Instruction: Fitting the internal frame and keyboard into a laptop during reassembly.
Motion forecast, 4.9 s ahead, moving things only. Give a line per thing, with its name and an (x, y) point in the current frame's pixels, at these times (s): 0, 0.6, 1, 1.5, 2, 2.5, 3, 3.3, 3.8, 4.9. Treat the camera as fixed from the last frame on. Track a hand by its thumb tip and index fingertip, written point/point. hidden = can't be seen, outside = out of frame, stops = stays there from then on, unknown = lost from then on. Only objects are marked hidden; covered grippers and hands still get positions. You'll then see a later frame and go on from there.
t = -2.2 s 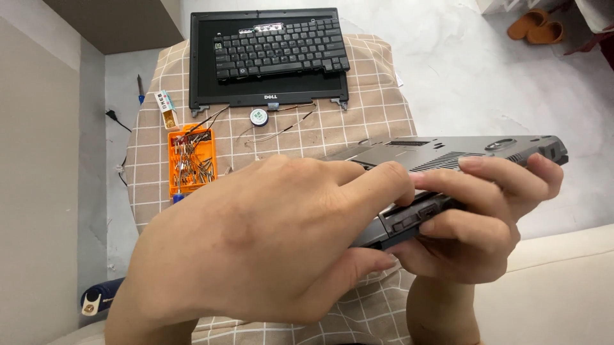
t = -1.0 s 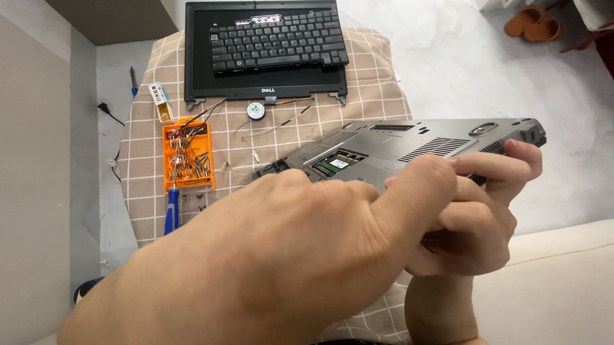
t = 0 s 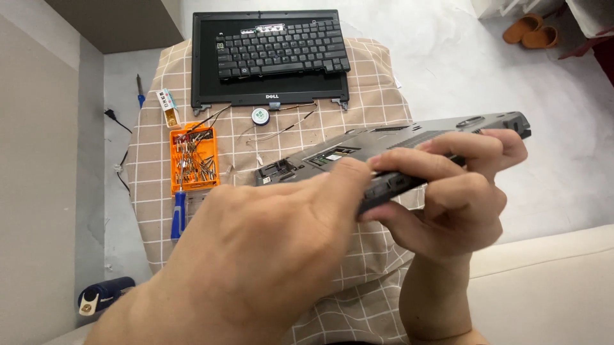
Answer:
gray and black laptop base: (379, 151) (358, 163) (353, 166) (343, 170) (362, 178) (344, 203) (341, 205) (340, 199) (339, 203) (322, 155)
left hand: (318, 220)/(344, 189) (316, 171)/(317, 186) (319, 180)/(303, 188) (320, 192)/(294, 197) (320, 232)/(314, 211) (314, 341)/outside (334, 333)/(338, 310) (345, 340)/(332, 317) (321, 338)/(335, 337) (287, 178)/(341, 164)
right hand: (369, 210)/(431, 210) (357, 196)/(395, 184) (335, 198)/(348, 172) (331, 205)/(361, 165) (408, 212)/(507, 150) (421, 249)/(447, 184) (417, 250)/(436, 189) (415, 244)/(435, 184) (414, 238)/(433, 180) (391, 171)/(418, 110)

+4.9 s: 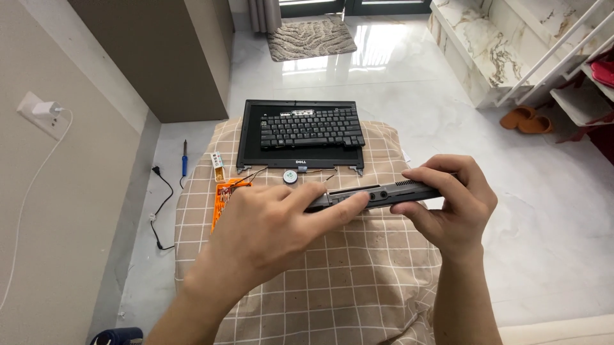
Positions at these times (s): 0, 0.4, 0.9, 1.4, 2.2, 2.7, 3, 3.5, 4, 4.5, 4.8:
gray and black laptop base: (350, 194) (353, 193) (356, 196) (359, 222) (362, 225) (365, 229) (362, 231) (364, 228) (359, 231) stops
left hand: (329, 205)/(363, 196) (338, 206)/(356, 196) (333, 202)/(316, 213) (322, 259)/(313, 234) (324, 247)/(354, 244) (338, 265)/(337, 249) (330, 258)/(336, 243) (321, 251)/(355, 249) (331, 261)/(329, 245) (318, 249)/(351, 251) (321, 249)/(347, 253)
right hand: (395, 208)/(412, 171) (396, 210)/(413, 173) (395, 207)/(413, 170) (400, 212)/(386, 193) (398, 209)/(372, 201) (431, 271)/(429, 218) (421, 265)/(423, 226) (419, 260)/(425, 222) stops

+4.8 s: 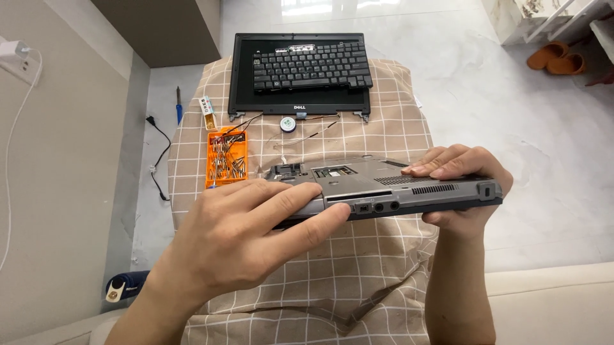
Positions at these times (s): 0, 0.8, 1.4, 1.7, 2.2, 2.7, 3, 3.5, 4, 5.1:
gray and black laptop base: (359, 180) (359, 181) (361, 180) (348, 121) (344, 162) (365, 193) (352, 199) (348, 203) stops
black laptop keyboard with silver backing: (312, 67) (312, 67) (312, 67) (312, 67) (312, 67) (312, 67) (312, 67) (312, 67) (313, 60) (356, 177)
left hand: (311, 207)/(343, 211) (311, 211)/(332, 214) (333, 176)/(328, 170) (289, 122)/(260, 106) (245, 176)/(250, 186) (285, 189)/(279, 216) (279, 194)/(269, 225) (270, 179)/(259, 205) (266, 72)/(249, 73) (300, 202)/(289, 159)
right hand: (428, 219)/(439, 173) (429, 218)/(438, 174) (434, 211)/(437, 154) (451, 162)/(454, 134) (465, 187)/(448, 202) (441, 203)/(444, 223) (422, 209)/(444, 232) (415, 190)/(434, 201) (358, 73)/(368, 72) (411, 199)/(424, 193)

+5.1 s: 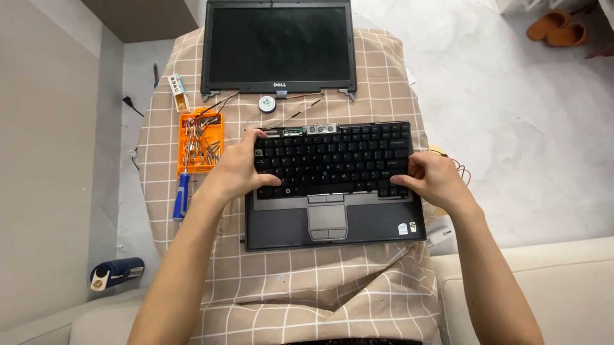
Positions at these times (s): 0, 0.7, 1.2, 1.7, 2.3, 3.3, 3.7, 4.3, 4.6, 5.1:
black laptop keyboard with silver backing: (333, 161) (333, 161) (321, 148) (330, 159) (326, 162) stops
left hand: (277, 188)/(264, 141) (345, 178)/(338, 130) (340, 162)/(345, 108) (349, 167)/(346, 124) (356, 159)/(336, 129) (333, 182)/(334, 135) (319, 171)/(301, 127) (300, 169)/(277, 130) (290, 177)/(269, 138) (288, 180)/(267, 148)
right hand: (396, 182)/(410, 175) (339, 251)/(358, 222) (342, 240)/(365, 234) (339, 243)/(349, 226) (342, 244)/(352, 223) (336, 234)/(329, 188) (332, 175)/(340, 134) (312, 180)/(314, 143) (305, 184)/(303, 149) (296, 184)/(296, 148)

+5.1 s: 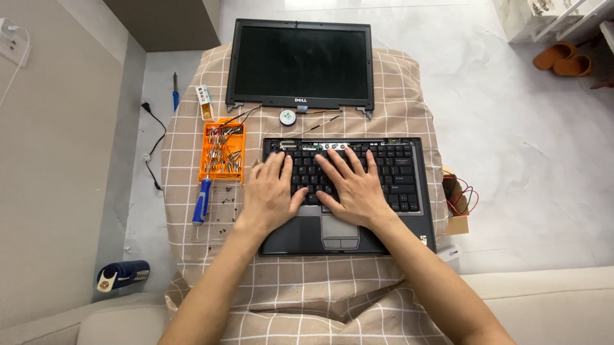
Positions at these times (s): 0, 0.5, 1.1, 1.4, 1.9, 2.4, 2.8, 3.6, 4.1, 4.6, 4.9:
left hand: (309, 190)/(291, 158) (324, 190)/(314, 163) (324, 190)/(308, 163) (327, 195)/(307, 161) (331, 199)/(306, 163) (333, 201)/(309, 161) (326, 195)/(307, 165) (330, 199)/(317, 168) (326, 200)/(316, 166) (306, 187)/(292, 147) (298, 147)/(290, 149)
right hand: (317, 195)/(318, 160) (321, 195)/(315, 163) (360, 189)/(371, 165) (361, 189)/(371, 166) (361, 189)/(371, 167) (361, 189)/(364, 168) (343, 190)/(345, 169) (366, 180)/(383, 155) (371, 179)/(385, 162) (370, 177)/(377, 139) (386, 145)/(388, 143)

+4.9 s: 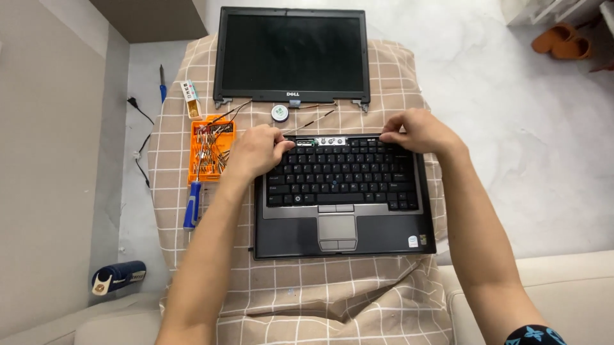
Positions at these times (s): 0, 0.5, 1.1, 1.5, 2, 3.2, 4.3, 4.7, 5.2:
black laptop keyboard with silver backing: (341, 173) (335, 148) (271, 83) (267, 67) (388, 227) (349, 255) (343, 249) stops
left hand: (290, 146)/(282, 148) (274, 116)/(270, 125) (199, 74)/(208, 78) (214, 75)/(216, 68) (339, 290)/(343, 288) (320, 250)/(319, 239) (266, 197)/(252, 185) (268, 200)/(257, 190) (267, 189)/(253, 190)
right hand: (382, 141)/(385, 139) (380, 103)/(386, 104) (309, 157)/(300, 127) (319, 129)/(319, 120) (507, 195)/(467, 166) (338, 190)/(338, 175) (293, 193)/(303, 189) (297, 182)/(309, 178) (358, 146)/(359, 137)

